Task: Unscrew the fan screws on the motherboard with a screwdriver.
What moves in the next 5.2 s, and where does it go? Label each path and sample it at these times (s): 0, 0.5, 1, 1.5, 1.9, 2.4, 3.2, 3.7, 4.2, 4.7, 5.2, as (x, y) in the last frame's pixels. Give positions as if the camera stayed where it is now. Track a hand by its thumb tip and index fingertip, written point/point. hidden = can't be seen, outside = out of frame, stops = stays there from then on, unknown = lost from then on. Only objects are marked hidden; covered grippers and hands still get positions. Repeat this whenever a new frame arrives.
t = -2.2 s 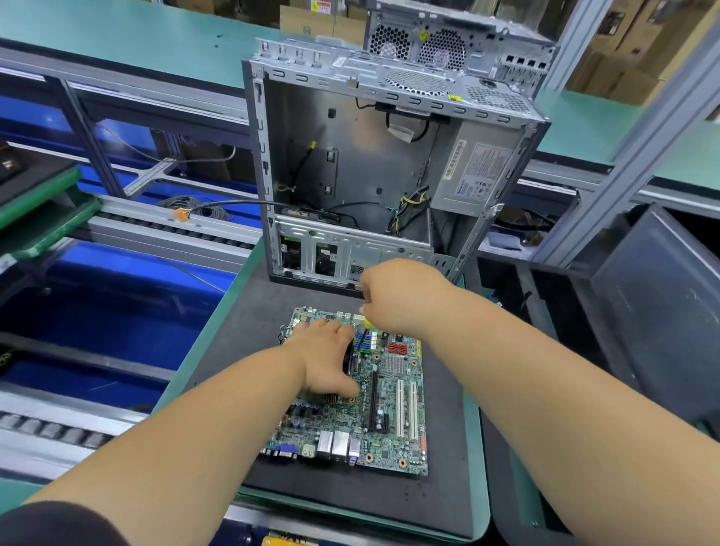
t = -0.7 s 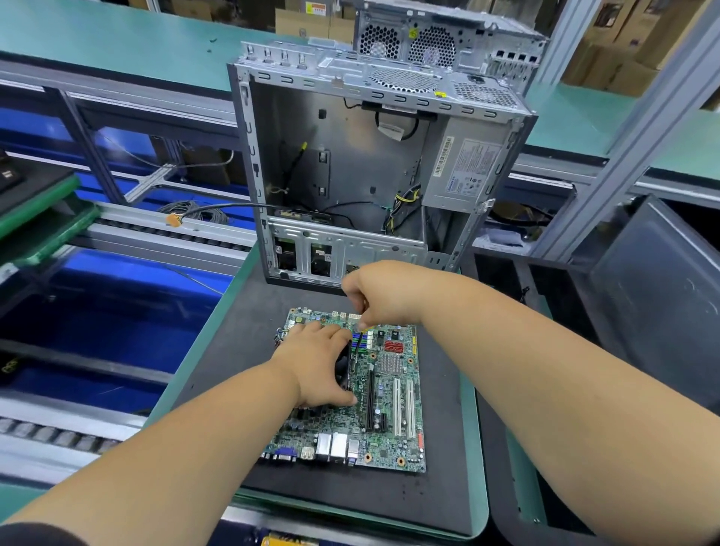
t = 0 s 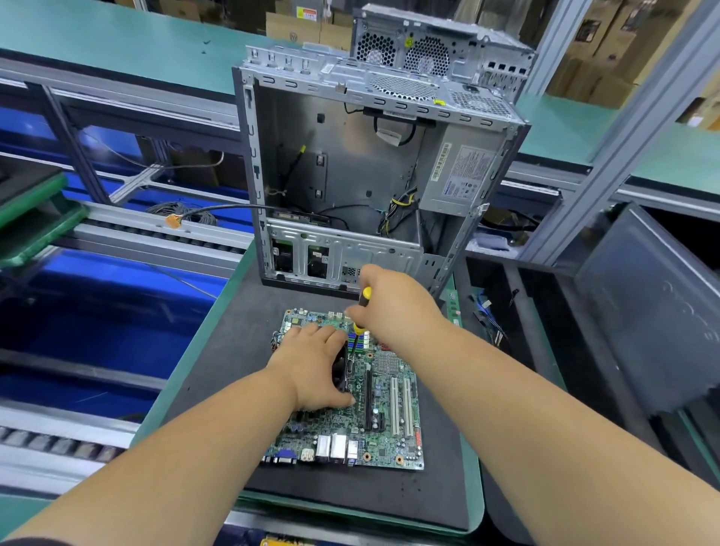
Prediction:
yellow and black screwdriver: (362, 315) (371, 326) (371, 298) (296, 309) (294, 311) (292, 312) (286, 314) (284, 319) (289, 313) (287, 317) (286, 307)
left hand: (357, 398)/(345, 333) (355, 399)/(345, 337) (322, 350)/(312, 322) (277, 356)/(284, 341) (286, 355)/(288, 348) (286, 355)/(288, 349) (287, 354)/(286, 349) (317, 399)/(294, 331) (306, 381)/(294, 336) stops
right hand: (347, 304)/(363, 288) (371, 324)/(371, 314) (363, 289)/(371, 289) (286, 301)/(304, 298) (284, 302)/(303, 298) (282, 304)/(300, 300) (273, 299)/(297, 298) (281, 300)/(292, 303) (279, 317)/(295, 298) (283, 276)/(286, 276) (273, 273)/(274, 291)

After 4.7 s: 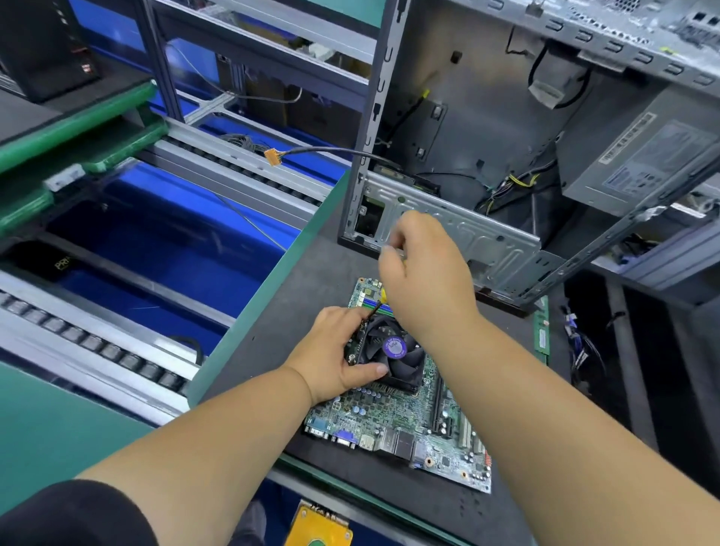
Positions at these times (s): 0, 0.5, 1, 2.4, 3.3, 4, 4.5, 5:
yellow and black screwdriver: (384, 295) (389, 284) (362, 283) (376, 278) (367, 280) (377, 275) (369, 280) (385, 276)
left hand: (384, 364)/(370, 308) (385, 365)/(371, 312) (385, 366)/(372, 315) (383, 362)/(368, 314) (385, 364)/(371, 317) (382, 366)/(370, 312) (383, 365)/(372, 323) (382, 364)/(369, 322)
right hand: (390, 245)/(393, 247) (381, 240)/(380, 262) (359, 246)/(349, 255) (372, 240)/(360, 267) (369, 241)/(361, 259) (387, 231)/(380, 247) (360, 239)/(360, 259) (385, 252)/(381, 270)

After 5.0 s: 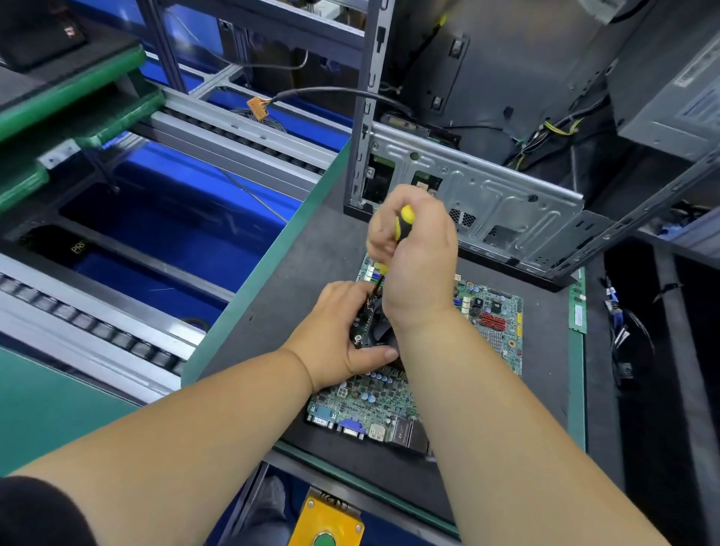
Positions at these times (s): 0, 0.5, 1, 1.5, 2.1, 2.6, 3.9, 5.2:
yellow and black screwdriver: (394, 242) (380, 245) (363, 251) (379, 246) (392, 245) (435, 254) (375, 303) (351, 309)
left hand: (393, 346)/(379, 299) (396, 348)/(382, 283) (396, 348)/(387, 293) (398, 354)/(393, 285) (399, 360)/(384, 299) (404, 367)/(386, 297) (360, 355)/(359, 341) (352, 350)/(351, 341)
right hand: (393, 212)/(388, 233) (387, 200)/(371, 215) (353, 201)/(355, 223) (374, 199)/(364, 232) (406, 191)/(372, 232) (483, 199)/(447, 215) (376, 256)/(369, 282) (337, 270)/(341, 312)

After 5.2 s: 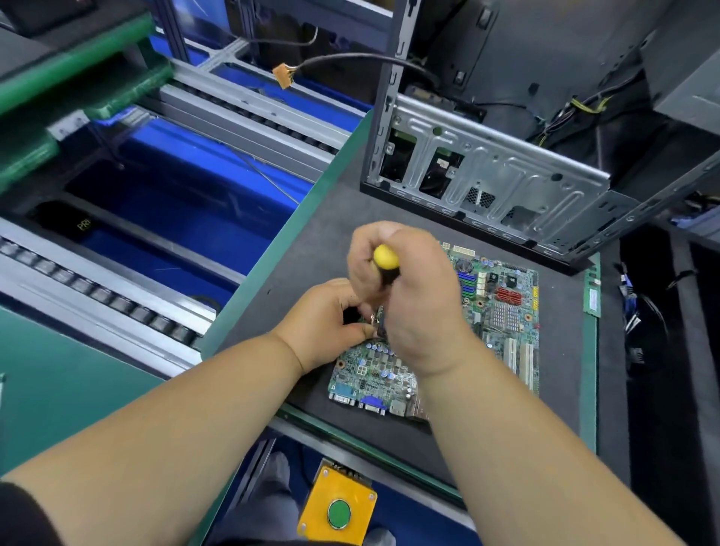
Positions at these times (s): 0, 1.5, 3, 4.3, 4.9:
yellow and black screwdriver: (384, 276) (389, 271) (384, 268) (468, 296) (463, 289)
black CPU fan with heatsink: (382, 326) (382, 326) (382, 326) (411, 311) (413, 308)
left hand: (369, 326)/(368, 317) (368, 331)/(366, 332) (362, 327)/(358, 323) (375, 341)/(370, 317) (380, 342)/(371, 315)
right hand: (370, 237)/(374, 279) (368, 228)/(388, 272) (354, 226)/(372, 267) (407, 346)/(415, 278) (406, 342)/(406, 272)

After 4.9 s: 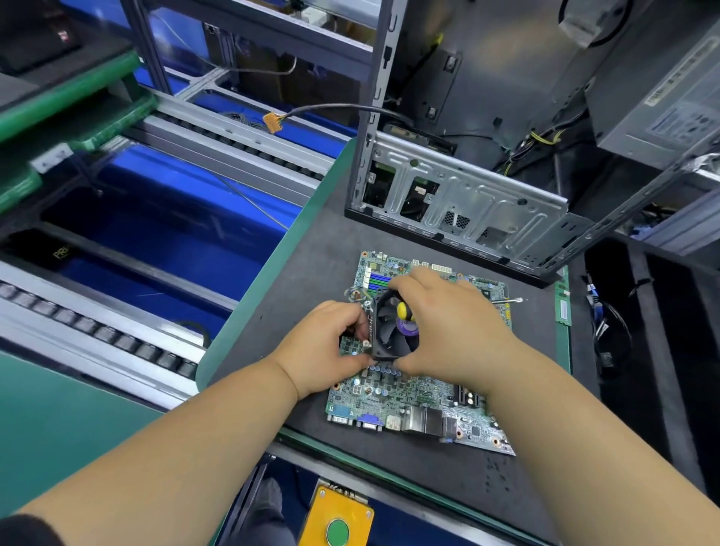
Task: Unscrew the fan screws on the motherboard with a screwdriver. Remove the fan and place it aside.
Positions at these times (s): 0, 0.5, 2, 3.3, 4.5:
yellow and black screwdriver: (444, 307) (494, 288) (571, 386) stops
black CPU fan with heatsink: (399, 328) (472, 295) (672, 379) outside outside
left hand: (371, 361)/(361, 335) (363, 330)/(373, 325) (631, 334)/(602, 344) outside/(714, 356) (694, 383)/(684, 377)
right hand: (395, 360)/(391, 294) (446, 333)/(462, 247) (617, 400)/(608, 364) outside (697, 444)/(686, 378)

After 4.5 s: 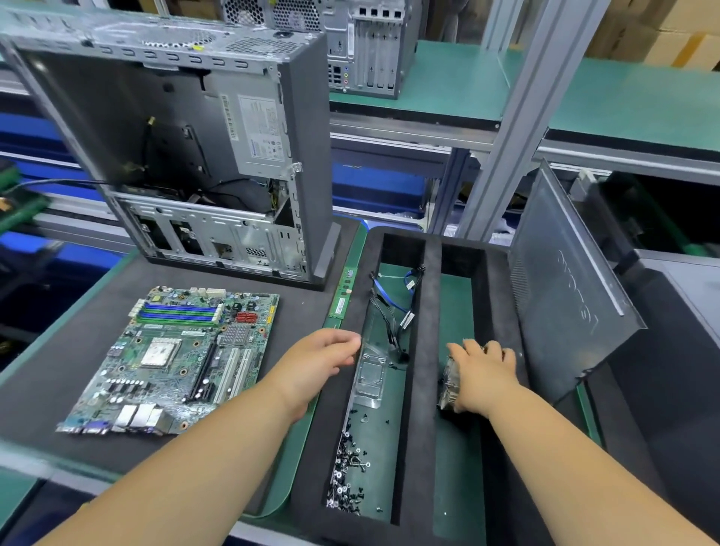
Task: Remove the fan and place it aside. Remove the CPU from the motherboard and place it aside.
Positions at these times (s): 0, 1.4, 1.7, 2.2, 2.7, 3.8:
black CPU fan with heatsink: (452, 385) (430, 374) stops
left hand: (355, 340)/(361, 338) (136, 352)/(139, 325) (150, 352)/(158, 326) (157, 356)/(164, 327) stops
right hand: (456, 404)/(452, 345) (151, 370)/(176, 339) (151, 367)/(181, 339) (153, 366)/(181, 338) (156, 368)/(185, 344) (175, 324)/(182, 328)

